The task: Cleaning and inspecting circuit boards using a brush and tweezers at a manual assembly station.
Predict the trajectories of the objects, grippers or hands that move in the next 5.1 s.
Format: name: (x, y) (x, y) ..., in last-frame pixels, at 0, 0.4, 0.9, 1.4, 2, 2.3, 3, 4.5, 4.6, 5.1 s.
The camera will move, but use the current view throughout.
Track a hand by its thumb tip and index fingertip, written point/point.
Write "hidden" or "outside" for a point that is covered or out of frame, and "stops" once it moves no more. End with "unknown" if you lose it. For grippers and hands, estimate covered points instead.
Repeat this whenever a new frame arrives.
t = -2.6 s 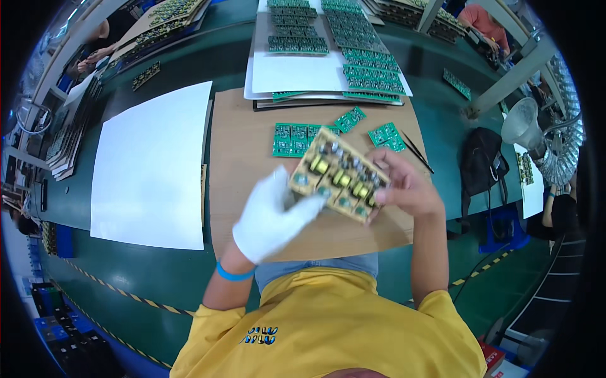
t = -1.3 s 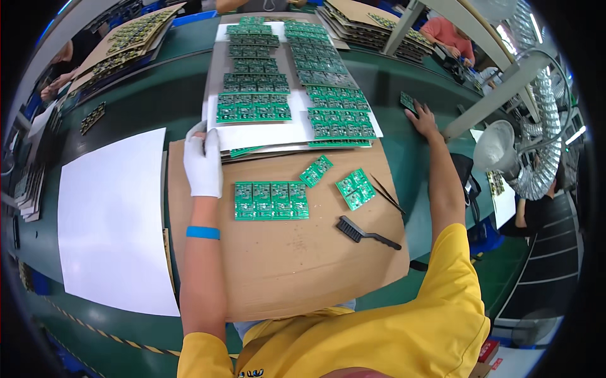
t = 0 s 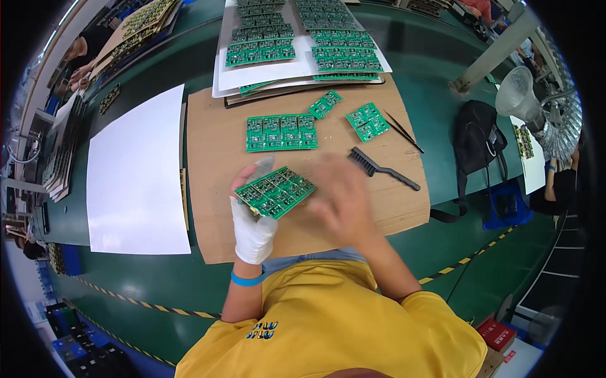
circuit board panel, green back with yellow transformers: (276, 192) (289, 193) (287, 188) (293, 193) (290, 190) (286, 194) (288, 192) (301, 183) stops
black brush: (381, 169) (383, 173) (284, 208) (342, 178) (332, 182) (324, 184) (318, 211) (370, 174) stops
left hand: (285, 210)/(250, 164) (315, 216)/(279, 170) (311, 214)/(276, 173) (311, 222)/(276, 178) (311, 218)/(272, 169) (312, 218)/(276, 174) (314, 222)/(278, 175) (297, 205)/(294, 184) stops
right hand: (310, 202)/(319, 163) (373, 164)/(384, 162) (305, 198)/(304, 183) (339, 182)/(334, 168) (335, 181)/(328, 163) (331, 187)/(320, 168) (356, 186)/(343, 168) (345, 167)/(336, 186) (346, 168)/(336, 186) (351, 167)/(332, 185)

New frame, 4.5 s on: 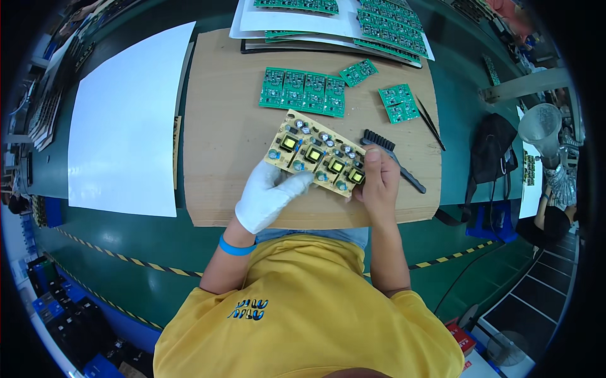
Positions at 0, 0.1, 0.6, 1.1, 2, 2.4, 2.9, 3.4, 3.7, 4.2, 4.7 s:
circuit board panel, green back with yellow transformers: (317, 153) (317, 154) (317, 155) (314, 152) (312, 31) (293, 23) (292, 10) (298, 12) stops
circuit board panel, green back with yellow transformers: (490, 69) (490, 69) (490, 69) (490, 69) (490, 69) (490, 69) (490, 69) (490, 69) (490, 69) (465, 31) (297, 176)
left hand: (307, 177)/(307, 152) (307, 178)/(307, 153) (305, 177)/(305, 152) (303, 175)/(303, 148) (246, 14)/(236, 21) (249, 17)/(244, 3) (252, 20)/(249, 5) (243, 23)/(241, 6) (239, 26)/(238, 14) (231, 20)/(196, 2) (314, 218)/(279, 138)
right hand: (368, 146)/(353, 164) (370, 147)/(353, 164) (376, 148)/(349, 161) (371, 147)/(347, 160) (336, 60)/(327, 34) (307, 39)/(298, 16) (296, 31)/(292, 3) (366, 43)/(381, 20) (449, 31)/(465, 28) (456, 47)/(470, 35) (393, 164)/(404, 151)

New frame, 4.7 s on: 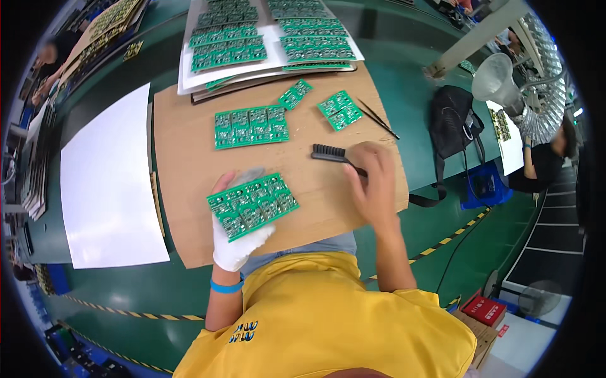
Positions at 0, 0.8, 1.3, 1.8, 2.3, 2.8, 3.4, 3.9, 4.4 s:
circuit board panel, green back with yellow transformers: (253, 205) (257, 206) (259, 207) (263, 209) (258, 208) (249, 209) (262, 83) (264, 89) (265, 89)
black brush: (347, 161) (325, 218) (319, 201) (294, 191) (285, 222) (326, 142) stops
right hand: (347, 169)/(354, 154) (342, 189)/(347, 186) (322, 199)/(321, 182) (309, 196)/(288, 177) (324, 186)/(304, 170) (313, 210)/(297, 176) (306, 67)/(266, 84) (305, 79)/(267, 94) (306, 79)/(268, 97)

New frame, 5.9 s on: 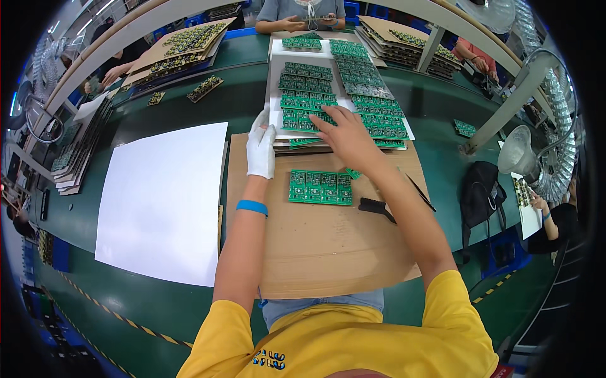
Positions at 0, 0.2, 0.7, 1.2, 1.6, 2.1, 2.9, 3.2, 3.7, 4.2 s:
circuit board panel, green back with yellow transformers: (306, 84) (305, 75) (303, 62) (304, 63) (304, 63) (304, 63) hidden hidden hidden hidden
circuit board panel, green back with yellow transformers: (308, 101) (307, 89) (302, 73) (303, 74) (303, 74) (303, 74) hidden hidden hidden hidden
circuit board panel, green back with yellow transformers: (306, 121) (306, 106) (302, 88) (311, 87) (311, 87) (311, 87) (311, 87) hidden hidden hidden
circuit board panel, green back with yellow transformers: (464, 129) (464, 129) (464, 129) (464, 129) (454, 128) (426, 157) (327, 249) stops
green circuit board panel: (308, 71) (307, 63) (305, 52) (310, 53) (310, 53) (310, 53) hidden hidden hidden hidden
black brush: (383, 211) (383, 211) (383, 211) (383, 211) (383, 211) (383, 211) (359, 247) (373, 238) (374, 252) (390, 223)
left hand: (269, 126)/(266, 110) (271, 127)/(268, 111) (270, 128)/(267, 111) (267, 128)/(265, 115) (265, 129)/(261, 119) (361, 207)/(345, 155) (345, 269)/(316, 228) stops
right hand: (322, 134)/(313, 116) (321, 118)/(312, 103) (310, 101)/(307, 84) (312, 92)/(318, 73) (442, 124)/(456, 119) (434, 177)/(425, 172) (370, 253)/(362, 234) (385, 243)/(374, 224) (375, 259)/(369, 247) (399, 237)/(388, 217)

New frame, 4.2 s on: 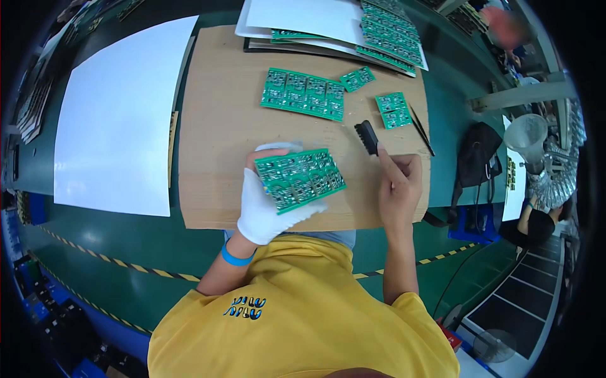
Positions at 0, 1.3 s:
circuit board panel, green back with yellow transformers: (300, 180) (293, 162)
black brush: (379, 155) (383, 136)
left hand: (323, 205)/(288, 151) (279, 153)/(279, 136)
right hand: (386, 174)/(379, 148) (417, 130)/(424, 121)

